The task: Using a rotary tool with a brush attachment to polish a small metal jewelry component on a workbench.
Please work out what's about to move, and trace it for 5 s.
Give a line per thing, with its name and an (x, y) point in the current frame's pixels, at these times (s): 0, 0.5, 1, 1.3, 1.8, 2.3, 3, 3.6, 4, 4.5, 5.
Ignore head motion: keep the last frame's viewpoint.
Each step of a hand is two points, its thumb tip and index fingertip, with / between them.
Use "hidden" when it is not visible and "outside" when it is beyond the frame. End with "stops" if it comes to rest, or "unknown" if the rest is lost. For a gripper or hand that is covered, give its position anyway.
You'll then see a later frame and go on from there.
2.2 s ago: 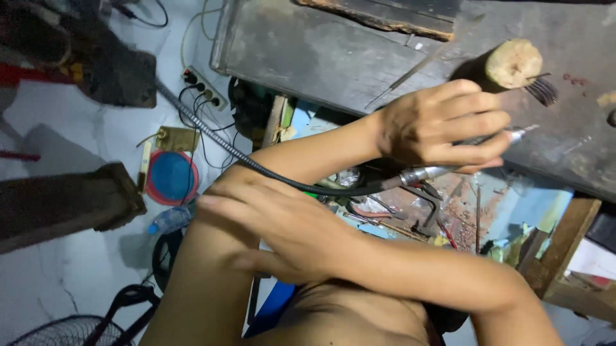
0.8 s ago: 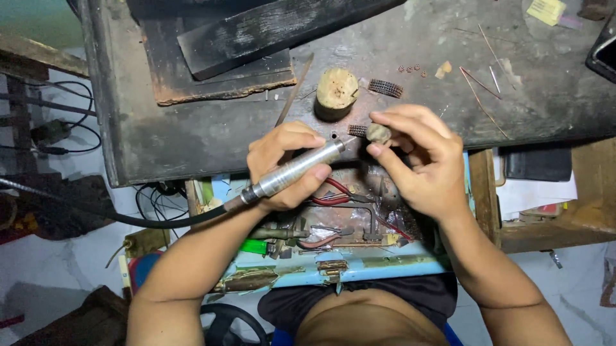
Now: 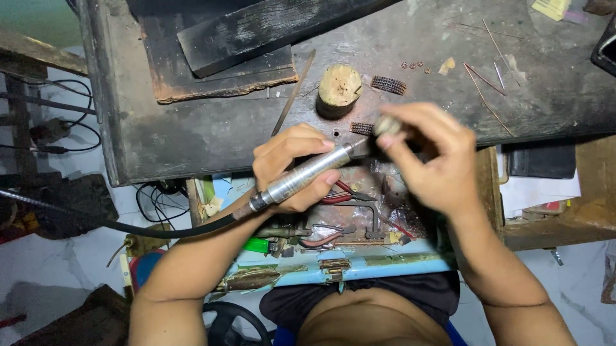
silver rotary tool handpiece: (303, 176) (289, 145) (295, 162) (310, 160) (316, 159) (317, 157) (322, 157) (326, 157) (299, 168) (268, 168) (324, 164)
small round wax lump: (386, 127) (462, 92) stops
curved studded metal jewelry piece: (364, 128) (364, 128) (351, 99) (344, 93) (344, 90) (346, 90) (347, 91) (346, 91) (346, 95) (358, 115) (346, 92)
left hand: (332, 173)/(328, 147) (321, 132)/(302, 111) (329, 147)/(311, 128) (340, 141)/(323, 129) (343, 140)/(330, 128) (344, 138)/(331, 129) (348, 139)/(335, 125) (351, 135)/(337, 125) (331, 142)/(312, 128) (303, 152)/(275, 128) (349, 144)/(334, 127)
right hand: (386, 139)/(387, 106) (379, 142)/(380, 118) (369, 113)/(374, 100) (354, 103)/(364, 97) (356, 106)/(366, 94) (358, 106)/(367, 100) (361, 109)/(367, 108) (361, 108)/(366, 108) (365, 109)/(367, 107) (377, 126)/(384, 123) (362, 106)/(369, 103)

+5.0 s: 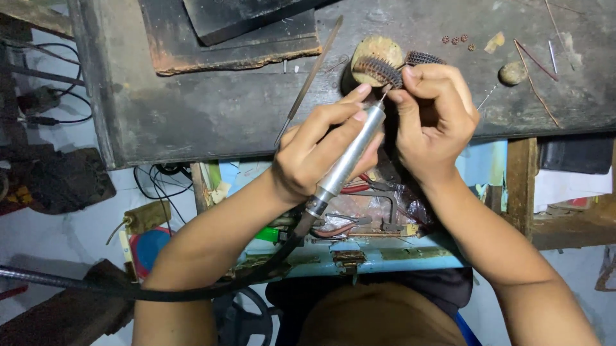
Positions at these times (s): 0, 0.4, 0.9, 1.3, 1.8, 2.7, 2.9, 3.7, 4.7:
silver rotary tool handpiece: (348, 157) (347, 153) (350, 152) (351, 149) (340, 151) (350, 147) (352, 147) (346, 147) (350, 141)
left hand: (377, 134)/(364, 114) (379, 128)/(365, 113) (381, 124)/(365, 114) (382, 122)/(365, 109) (380, 126)/(363, 113) (384, 118)/(368, 107) stops

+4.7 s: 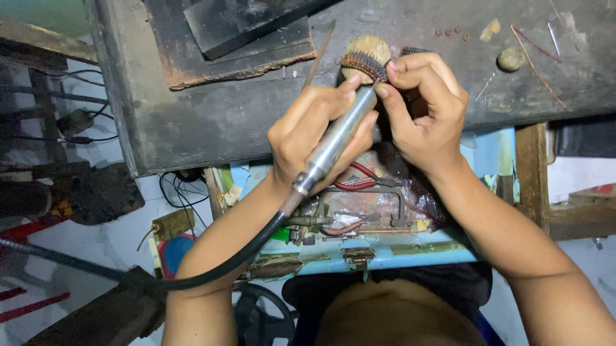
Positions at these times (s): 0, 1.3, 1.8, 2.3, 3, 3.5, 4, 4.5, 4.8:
silver rotary tool handpiece: (337, 137) (340, 140) (334, 141) (339, 139) (318, 154) (256, 187) (330, 155) (344, 149) (348, 147)
curved studded metal jewelry piece: (365, 63) (363, 66) (364, 66) (366, 67) (368, 66) (376, 118) (366, 71) stops
left hand: (370, 118)/(352, 106) (376, 114)/(355, 104) (368, 120)/(350, 109) (375, 117)/(356, 108) (353, 135)/(332, 126) (289, 178)/(263, 143) (365, 130)/(347, 116) (374, 121)/(355, 109) (375, 116)/(357, 105)
right hand: (382, 88)/(391, 87) (378, 91)/(390, 90) (378, 91)/(391, 88) (379, 92)/(393, 89) (382, 91)/(394, 84) (396, 133)/(405, 110) (382, 88)/(392, 79) stops

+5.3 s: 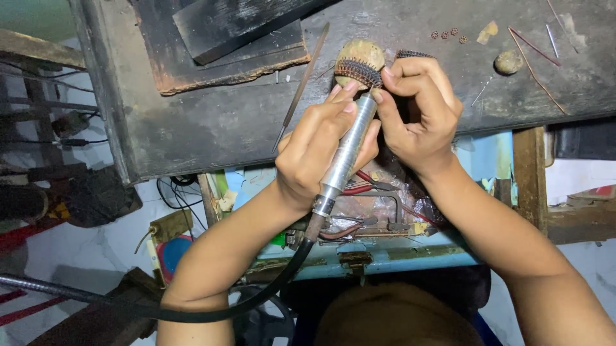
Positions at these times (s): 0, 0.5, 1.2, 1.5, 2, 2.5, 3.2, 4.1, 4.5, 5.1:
silver rotary tool handpiece: (346, 152) (265, 166) (277, 204) (281, 214) (274, 223) (271, 195) (247, 97) (246, 92) (257, 109) (257, 109)
curved studded metal jewelry piece: (359, 71) (362, 95) (363, 188) (367, 196) (363, 204) (378, 168) (406, 160) (393, 159) (386, 153) (422, 107)
left hand: (374, 119)/(354, 108) (309, 146)/(271, 122) (344, 224)/(303, 178) (351, 227)/(306, 193) (339, 231)/(292, 202) (329, 198)/(288, 168) (258, 87)/(272, 78) (243, 75)/(282, 72) (319, 164)/(316, 119) (313, 208)/(310, 201)
right hand: (375, 89)/(386, 85) (384, 113)/(390, 100) (383, 187)/(387, 167) (400, 196)/(387, 178) (388, 211)/(389, 187) (408, 188)/(420, 168) (440, 173)/(444, 167) (415, 179)/(435, 159) (409, 174)/(426, 160) (406, 133)/(468, 84)

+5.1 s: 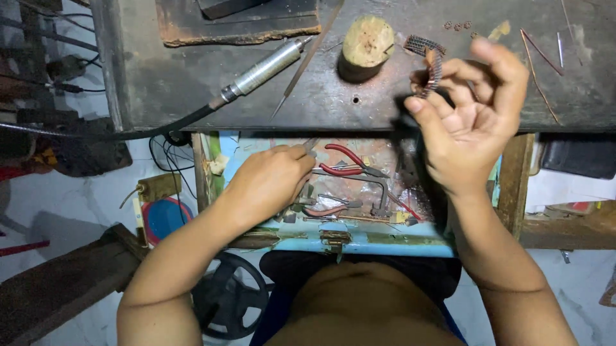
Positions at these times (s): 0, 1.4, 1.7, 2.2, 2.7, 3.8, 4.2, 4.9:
curved studded metal jewelry piece: (432, 73) (403, 91) (400, 89) (399, 88) (396, 88) (404, 68) (408, 67) (405, 103)
long thin metal file: (307, 60) (307, 60) (307, 60) (307, 60) (307, 60) (323, 95) (377, 93) (409, 93)
jeweler's saw with wooden handle: (342, 185) (342, 185) (325, 176) (341, 183) (366, 180) stops
red-handled pliers: (352, 163) (352, 163) (352, 163) (357, 147) (363, 150) stops
left hand: (307, 173)/(305, 166) (265, 188)/(261, 177) (275, 191)/(273, 179) (320, 208)/(316, 212) (276, 172)/(273, 160) (309, 144)/(306, 101) (342, 143)/(355, 122) (369, 150)/(388, 119)
right hand: (411, 102)/(483, 51) (391, 102)/(439, 69) (387, 100)/(432, 69) (385, 100)/(428, 69) (384, 102)/(427, 68) (393, 72)/(442, 52) (396, 72)/(439, 53) (387, 104)/(438, 96)

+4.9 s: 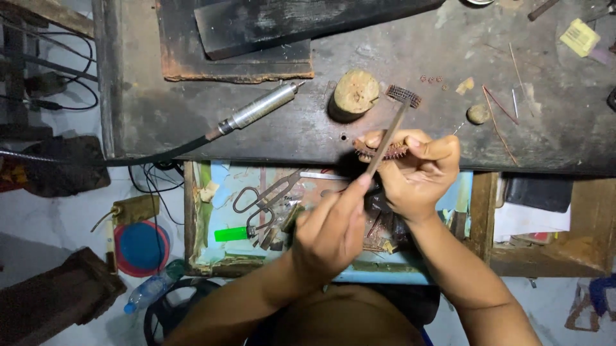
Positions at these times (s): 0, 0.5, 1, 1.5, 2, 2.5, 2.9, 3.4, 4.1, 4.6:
curved studded metal jewelry piece: (382, 152) (380, 161) (403, 170) (425, 183) (378, 173) (448, 168) (417, 150) (345, 140) (337, 144) (360, 157)
long thin metal file: (385, 142) (407, 151) (354, 110) (331, 207) (339, 209) stops
long copper wire: (497, 127) (497, 127) (497, 127) (497, 127) (497, 127) (497, 127) (497, 127) (495, 114) (466, 176) (482, 198)
left hand: (352, 194)/(368, 169) (375, 200)/(393, 176) (332, 178)/(338, 152) (294, 230)/(297, 220) (336, 195)/(331, 157) (437, 166)/(453, 151) (408, 158)/(421, 143) (339, 143)/(340, 135) (345, 144)/(340, 135) (371, 156)/(362, 150)
right hand: (367, 152)/(409, 148) (369, 163)/(411, 160) (386, 164)/(439, 168) (413, 191)/(463, 162) (404, 180)/(381, 158) outside/(167, 308) (315, 269)/(304, 227) (498, 135)/(514, 123) (454, 169)/(454, 164) (453, 177)/(476, 182)

